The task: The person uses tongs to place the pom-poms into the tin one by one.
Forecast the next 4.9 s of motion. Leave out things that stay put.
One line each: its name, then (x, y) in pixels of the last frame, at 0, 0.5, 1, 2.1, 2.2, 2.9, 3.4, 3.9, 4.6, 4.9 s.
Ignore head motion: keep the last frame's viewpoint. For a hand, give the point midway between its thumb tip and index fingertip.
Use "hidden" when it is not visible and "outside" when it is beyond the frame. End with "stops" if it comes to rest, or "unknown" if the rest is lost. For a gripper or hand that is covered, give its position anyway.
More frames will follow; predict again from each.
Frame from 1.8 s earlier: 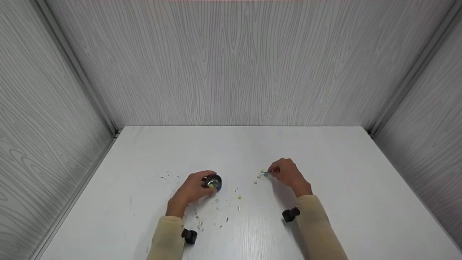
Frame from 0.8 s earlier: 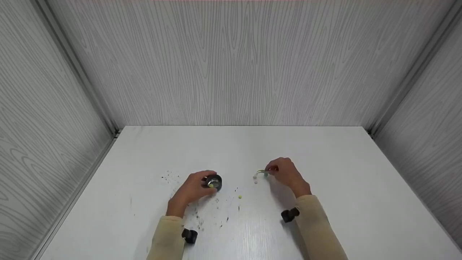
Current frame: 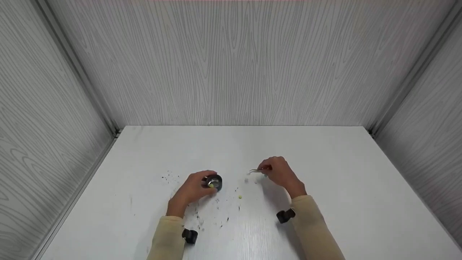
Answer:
metal tweezers: (258, 170) (249, 173) (242, 174) (230, 174) (230, 175) (229, 177) (233, 174) (242, 173) (246, 178) (247, 184)
pale mint pom-pom: (248, 173) (240, 177) (233, 178) (221, 178) (220, 178) (218, 182) hidden hidden hidden hidden
right hand: (256, 167) (248, 170) (241, 171) (229, 170) (228, 170) (229, 172) (233, 170) (241, 170) (244, 174) (246, 180)

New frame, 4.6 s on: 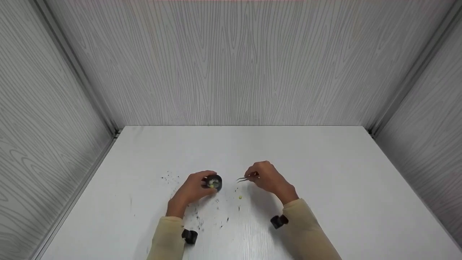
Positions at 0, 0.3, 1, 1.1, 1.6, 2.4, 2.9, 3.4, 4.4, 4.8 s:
metal tweezers: (246, 178) (247, 184) (248, 191) (248, 191) (250, 188) (250, 191) (249, 190) (247, 185) (241, 180) (239, 179)
yellow pom-pom: (240, 197) (240, 197) (240, 197) (240, 197) (240, 197) (243, 198) (242, 197) (238, 191) (232, 185) (230, 184)
right hand: (244, 174) (246, 181) (247, 187) (247, 187) (248, 185) (250, 186) (249, 185) (247, 180) (241, 175) (238, 174)

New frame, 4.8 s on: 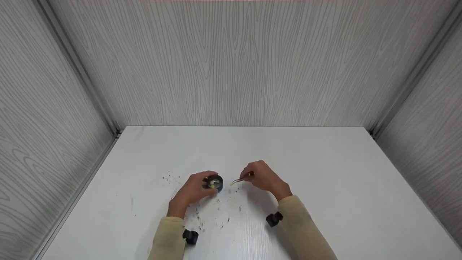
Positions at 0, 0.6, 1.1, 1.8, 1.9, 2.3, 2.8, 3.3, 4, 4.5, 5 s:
metal tweezers: (240, 180) (236, 178) (231, 176) (227, 175) (227, 175) (226, 176) (226, 177) (227, 177) (237, 170) (253, 172) (262, 173)
yellow pom-pom: (231, 185) (227, 182) (222, 180) (217, 178) (217, 178) (217, 181) (216, 183) hidden hidden hidden hidden
right hand: (239, 175) (236, 173) (232, 171) (226, 170) (225, 171) (225, 172) (226, 172) (226, 173) (237, 166) (252, 168) (261, 170)

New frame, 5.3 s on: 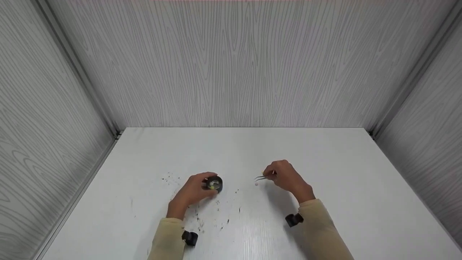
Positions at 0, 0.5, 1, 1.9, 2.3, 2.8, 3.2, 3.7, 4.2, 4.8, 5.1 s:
metal tweezers: (263, 177) (265, 179) (265, 179) (263, 179) (260, 178) (252, 176) (244, 174) (232, 175) (228, 177) (235, 174) (248, 170)
pink pom-pom: (256, 184) (256, 184) (256, 184) (255, 184) (251, 182) (244, 181) (235, 178) (224, 179) (218, 182) hidden hidden
right hand: (263, 172) (265, 175) (265, 175) (263, 175) (260, 174) (252, 173) (244, 170) (233, 170) (228, 172) (234, 170) (246, 166)

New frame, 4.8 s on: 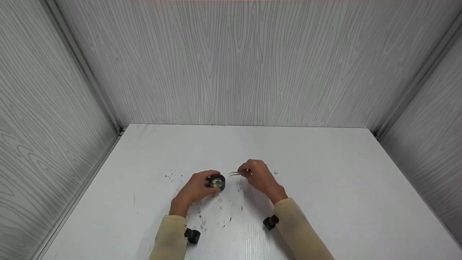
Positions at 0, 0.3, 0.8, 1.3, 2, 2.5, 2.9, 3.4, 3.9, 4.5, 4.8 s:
metal tweezers: (238, 173) (251, 169) (265, 167) (275, 169) (280, 171) (279, 172) (278, 171) (276, 171) (275, 170) (270, 169) (264, 169)
teal pom-pom: (270, 175) (270, 175) (270, 175) (270, 175) (270, 175) (270, 175) (268, 175) (266, 174) (266, 172) (260, 171) (254, 171)
right hand: (237, 169) (249, 165) (263, 165) (274, 166) (279, 168) (278, 169) (278, 168) (276, 167) (275, 166) (269, 166) (263, 166)

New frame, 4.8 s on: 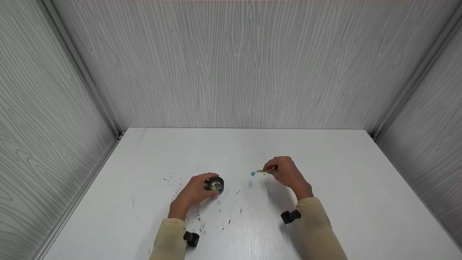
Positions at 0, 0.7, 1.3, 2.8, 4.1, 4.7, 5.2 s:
metal tweezers: (263, 170) (248, 172) (237, 176) (242, 173) (273, 171) (269, 171) (267, 172)
teal pom-pom: (253, 173) (239, 175) (228, 179) (219, 186) stops
right hand: (262, 168) (248, 169) (237, 172) (241, 170) (273, 167) (268, 168) (265, 168)

